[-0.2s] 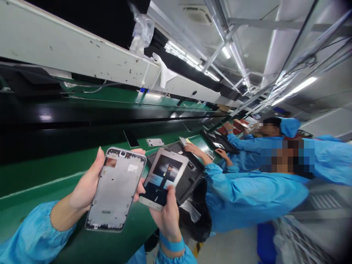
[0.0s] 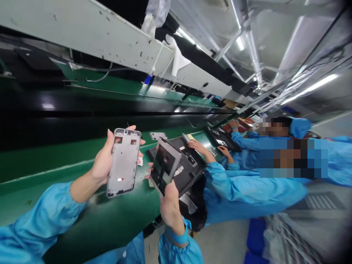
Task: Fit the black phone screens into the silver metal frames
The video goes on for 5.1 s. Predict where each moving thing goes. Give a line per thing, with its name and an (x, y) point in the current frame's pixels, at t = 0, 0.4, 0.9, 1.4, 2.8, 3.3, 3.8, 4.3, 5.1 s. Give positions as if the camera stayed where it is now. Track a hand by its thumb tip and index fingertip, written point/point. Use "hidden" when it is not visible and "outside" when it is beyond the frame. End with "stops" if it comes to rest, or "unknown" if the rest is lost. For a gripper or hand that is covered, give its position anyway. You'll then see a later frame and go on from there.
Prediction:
black phone screen: hidden (146, 175) (137, 166) (136, 163) (132, 193) (120, 163) (119, 158) (111, 149) (137, 174)
silver metal phone frame: (124, 162) (121, 154) (124, 159) (125, 160) (132, 191) (120, 163) (119, 158) (111, 149) (137, 174)
left hand: (111, 127)/(135, 128) (103, 122)/(119, 118) (115, 133)/(124, 125) (122, 138)/(126, 128) (146, 156)/(153, 164) (104, 120)/(121, 128) (102, 121)/(112, 126) (76, 125)/(111, 125) (149, 137)/(153, 147)

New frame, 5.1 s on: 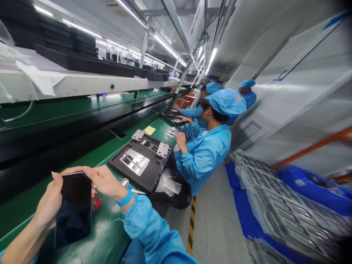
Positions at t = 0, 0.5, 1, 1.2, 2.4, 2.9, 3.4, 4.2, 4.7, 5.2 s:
black phone screen: (74, 208) (96, 163) (104, 145) (106, 141) stops
silver metal phone frame: (74, 208) (88, 170) (94, 151) (96, 146) (96, 146) (96, 146) hidden hidden hidden hidden
black phone screen: (150, 145) (148, 143) (147, 146) (147, 146) (134, 148) (139, 144) (145, 141) (92, 178) (122, 180) (108, 193)
silver metal phone frame: (138, 135) (138, 135) (138, 135) (138, 135) (121, 125) (131, 133) (119, 118) (59, 240) outside (45, 218)
right hand: (83, 165)/(88, 187) (150, 140)/(151, 137) (156, 142)/(157, 139) (149, 146)/(150, 144) (139, 152)/(139, 149) (146, 148)/(145, 148) (149, 139)/(151, 138) (84, 190)/(90, 180) (117, 193)/(96, 194) unknown

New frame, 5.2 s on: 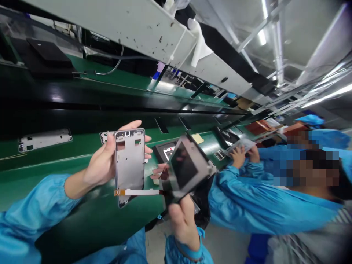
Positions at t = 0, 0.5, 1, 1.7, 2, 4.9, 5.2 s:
black phone screen: (173, 176) (157, 180) (145, 173) (127, 155) (122, 151) hidden (178, 126)
silver metal phone frame: (130, 166) (120, 154) (126, 156) (128, 159) (126, 152) hidden hidden
black phone screen: (173, 158) (173, 158) (173, 158) (173, 158) (173, 158) (202, 153) (159, 152)
left hand: (111, 129)/(141, 126) (97, 116)/(126, 115) (113, 131)/(128, 120) (133, 139)/(136, 129) (124, 131)/(136, 125) (193, 116)/(189, 120) (169, 158)/(165, 148)

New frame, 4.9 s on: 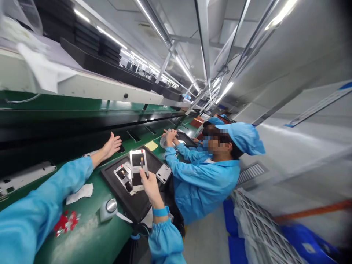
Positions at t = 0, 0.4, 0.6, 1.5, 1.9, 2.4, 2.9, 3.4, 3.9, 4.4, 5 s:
black phone screen: (139, 169) (42, 202) (10, 233) (162, 200) (188, 220) (182, 216) (154, 202) outside outside (13, 261) outside
silver metal phone frame: (163, 173) (163, 173) (163, 173) (163, 173) (164, 169) (162, 159) (28, 223) outside outside outside (2, 233)
left hand: (123, 134)/(125, 138) (54, 208)/(77, 185) (37, 233)/(58, 199) unknown
right hand: (139, 167)/(139, 181) (42, 209)/(49, 187) (6, 228)/(14, 216) (166, 208)/(154, 198) (199, 224)/(186, 213) (195, 224)/(178, 210) (136, 248)/(132, 205) unknown

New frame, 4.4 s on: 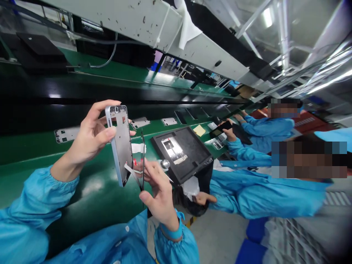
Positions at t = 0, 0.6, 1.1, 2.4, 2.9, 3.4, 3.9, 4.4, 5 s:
black phone screen: (143, 161) (133, 142) (141, 179) (117, 130) hidden hidden hidden hidden (165, 110)
silver metal phone frame: (120, 144) (121, 148) (129, 174) (110, 130) hidden hidden hidden hidden hidden
black phone screen: (170, 148) (170, 148) (170, 148) (170, 148) (170, 148) (173, 146) (188, 146) (202, 148) (157, 138)
silver metal phone frame: (169, 121) (169, 121) (169, 121) (169, 121) (169, 121) (169, 121) (208, 110) (189, 137) (158, 153)
left hand: (118, 127)/(121, 106) (135, 138)/(134, 114) (143, 141)/(151, 151) (75, 99)/(110, 98) unknown
right hand: (138, 193)/(138, 156) (111, 172)/(123, 141) (159, 145)/(146, 168) (108, 162)/(112, 170) (182, 149)/(185, 146) (177, 153)/(183, 150) (195, 148)/(190, 150) (207, 158)/(199, 155) (170, 138)/(170, 129)

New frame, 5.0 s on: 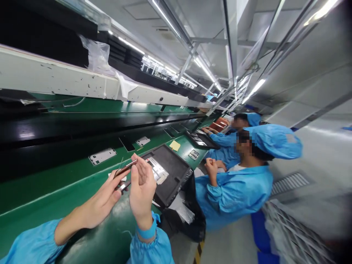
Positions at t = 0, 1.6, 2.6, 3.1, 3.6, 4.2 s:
black phone screen: (126, 168) (143, 184) (111, 175) (103, 174) (97, 177) (94, 187)
silver metal phone frame: (122, 184) (101, 198) (106, 182) (97, 182) (96, 186) (96, 189)
left hand: (121, 192)/(130, 170) (72, 156)/(99, 149) (92, 164)/(97, 151) (93, 163)/(96, 151) (95, 166)/(96, 153) (82, 153)/(105, 157)
right hand: (134, 166)/(135, 157) (129, 216)/(130, 179) (104, 208)/(111, 173) (94, 209)/(103, 173) (89, 208)/(100, 173) (115, 168)/(104, 165)

